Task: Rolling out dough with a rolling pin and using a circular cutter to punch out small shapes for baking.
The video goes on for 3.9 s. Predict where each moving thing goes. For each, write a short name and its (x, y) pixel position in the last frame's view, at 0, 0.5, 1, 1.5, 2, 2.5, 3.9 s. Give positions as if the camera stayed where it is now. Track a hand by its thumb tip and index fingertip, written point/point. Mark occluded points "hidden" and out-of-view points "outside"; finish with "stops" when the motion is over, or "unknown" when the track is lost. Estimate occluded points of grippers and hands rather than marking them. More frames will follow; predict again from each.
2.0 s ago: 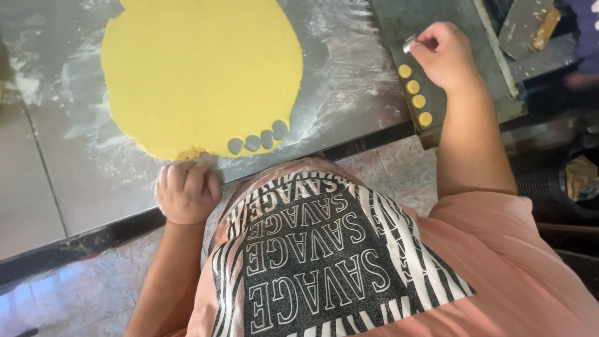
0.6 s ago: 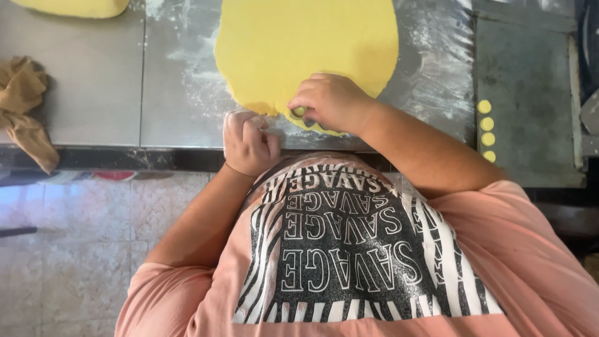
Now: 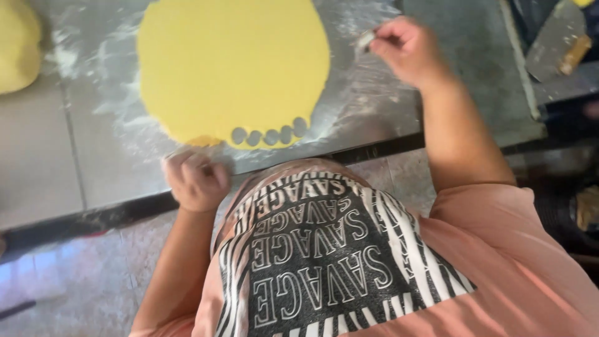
small round metal cutter: (366, 41) (435, 53) (433, 57) (434, 56) (436, 50) (230, 116) (249, 93)
small yellow dough disc: (363, 43) (432, 56) (421, 66) stops
left hand: (201, 168)/(205, 162) (203, 167)/(205, 162) (201, 169)/(202, 162) (201, 171)/(202, 167) (204, 172)/(207, 170) (205, 175)/(209, 178) (218, 170)/(215, 180)
right hand: (372, 46)/(373, 41) (438, 55)/(441, 60) (440, 55)/(439, 59) (448, 57)/(439, 59) (446, 49)/(440, 53) (241, 123)/(226, 107) (261, 96)/(255, 82)

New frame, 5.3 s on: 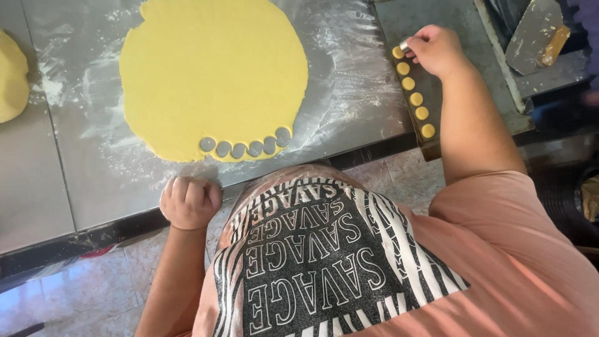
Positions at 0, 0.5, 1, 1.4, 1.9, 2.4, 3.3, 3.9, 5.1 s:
small round metal cutter: (405, 46) (363, 30) (183, 139) (188, 143) (189, 144) (254, 75) (393, 32) (401, 28) (177, 142)
small yellow dough disc: hidden hidden hidden (186, 146) (186, 146) (252, 79) (391, 35) stops
left hand: (194, 186)/(201, 193) (196, 187)/(201, 195) (209, 189)/(206, 193) (208, 190)/(206, 193) (209, 189)/(206, 193) (203, 188)/(206, 187) (199, 188)/(203, 191) (198, 191)/(204, 192) (201, 208)/(206, 195)
right hand: (412, 40)/(408, 47) (366, 28)/(373, 33) (196, 145)/(171, 134) (198, 145)/(180, 140) (202, 149)/(187, 145) (263, 74)/(262, 66) (398, 24)/(401, 32) (410, 25)/(402, 32) (186, 145)/(169, 140)

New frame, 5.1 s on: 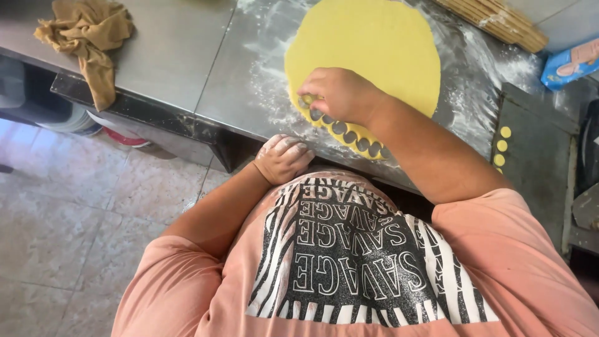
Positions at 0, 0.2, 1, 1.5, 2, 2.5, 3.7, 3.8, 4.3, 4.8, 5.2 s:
small round metal cutter: (307, 99) (308, 99) (341, 87) (531, 106) (512, 115) (522, 113) (302, 86) (301, 85) (304, 90) (342, 73) (517, 83)
small yellow dough disc: (307, 100) (307, 100) (338, 89) (531, 106) (513, 116) stops
small yellow dough disc: hidden hidden hidden hidden hidden hidden hidden (303, 89) (303, 89) (340, 76) (518, 83)
left hand: (307, 163)/(310, 155) (305, 163)/(310, 156) (312, 158)/(315, 150) (311, 153)/(315, 144) (314, 155)/(312, 144) (313, 155)/(310, 145) (315, 165)/(315, 152) (314, 164)/(315, 151) (318, 163)/(318, 153) (319, 163)/(318, 150) (324, 161)/(318, 146)
right hand: (311, 106)/(303, 93) (312, 106)/(303, 94) (348, 89)/(350, 82) (536, 104)/(531, 110) (521, 109)/(520, 117) (535, 109)/(525, 115) (307, 93)/(299, 79) (306, 94)/(298, 79) (307, 96)/(297, 87) (352, 71)/(352, 69) (522, 82)/(516, 91)

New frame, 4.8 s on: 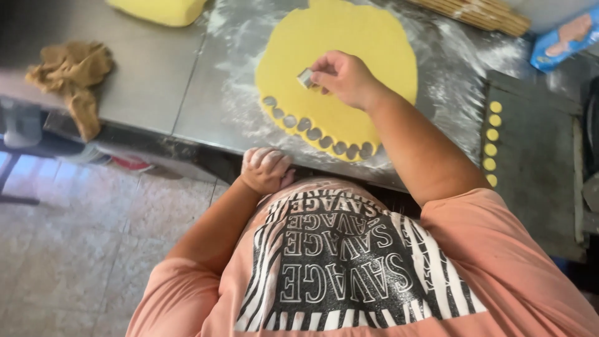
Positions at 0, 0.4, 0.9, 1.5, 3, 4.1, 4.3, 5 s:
small round metal cutter: (306, 78) (500, 67) (502, 89) (506, 88) (398, 109) (380, 134) (381, 132) (478, 156)
small yellow dough disc: (303, 81) (513, 62) (531, 79) (529, 70) stops
right hand: (316, 74)/(316, 72) (504, 65)/(500, 75) (508, 81)/(508, 93) (507, 84)/(508, 93) (399, 118)/(400, 103) (380, 140)/(380, 128) (376, 141)/(377, 128) (487, 161)/(480, 162)

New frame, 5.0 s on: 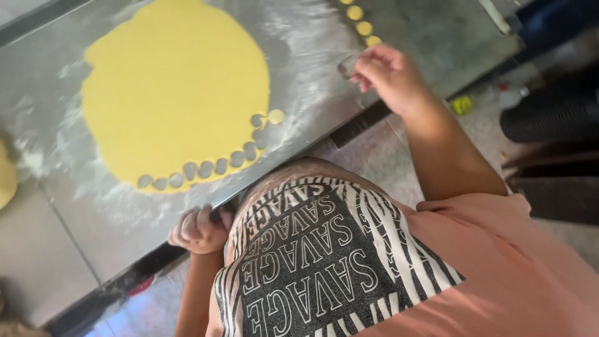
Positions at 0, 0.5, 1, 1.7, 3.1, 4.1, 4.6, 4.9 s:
small round metal cutter: (348, 67) (456, 75) (491, 108) (493, 101) (447, 93) (253, 106) (259, 117) (259, 118)
small yellow dough disc: (276, 116) (276, 116) (284, 107) (302, 109) (403, 76) stops
left hand: (218, 212)/(206, 206) (249, 171)/(242, 163) (295, 105)/(286, 101) (301, 110)/(297, 104) (358, 56)/(349, 49) (155, 213)/(150, 217) (184, 199)/(180, 204) (185, 203)/(183, 208)
right hand: (358, 65)/(356, 70) (466, 74)/(469, 67) (501, 109)/(506, 105) (501, 103)/(505, 98) (457, 90)/(456, 88) (264, 113)/(247, 94) (268, 121)/(248, 109) (268, 122)/(249, 110)

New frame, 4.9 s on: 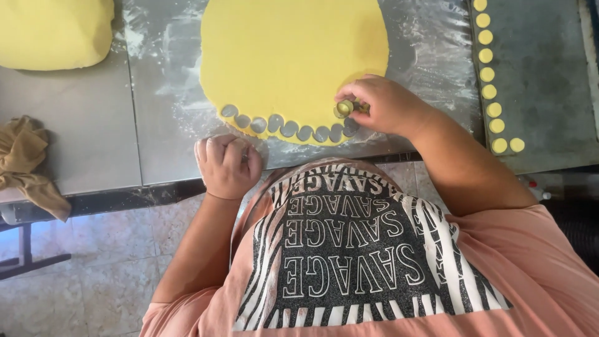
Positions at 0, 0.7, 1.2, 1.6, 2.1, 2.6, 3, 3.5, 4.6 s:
small round metal cutter: (344, 107) (348, 113) (450, 90) (525, 95) (521, 117) (527, 117) (529, 115) (496, 78) (333, 108)
small yellow dough disc: (344, 108) (344, 108) (446, 92) (523, 96) (518, 120) stops
left hand: (247, 146)/(243, 149) (253, 142)/(250, 144) (250, 136)/(252, 135) (244, 135)/(248, 135) (250, 130)/(257, 128) (249, 131)/(255, 131) (250, 132)/(255, 131) (253, 136)/(255, 135) (252, 137)/(251, 138)
right hand: (350, 114)/(340, 96) (356, 119)/(344, 109) (455, 100)/(462, 89) (528, 99)/(531, 99) (524, 117)/(523, 124) (536, 114)/(530, 125) (542, 112)/(531, 119) (488, 86)/(511, 77) (337, 116)/(328, 99)

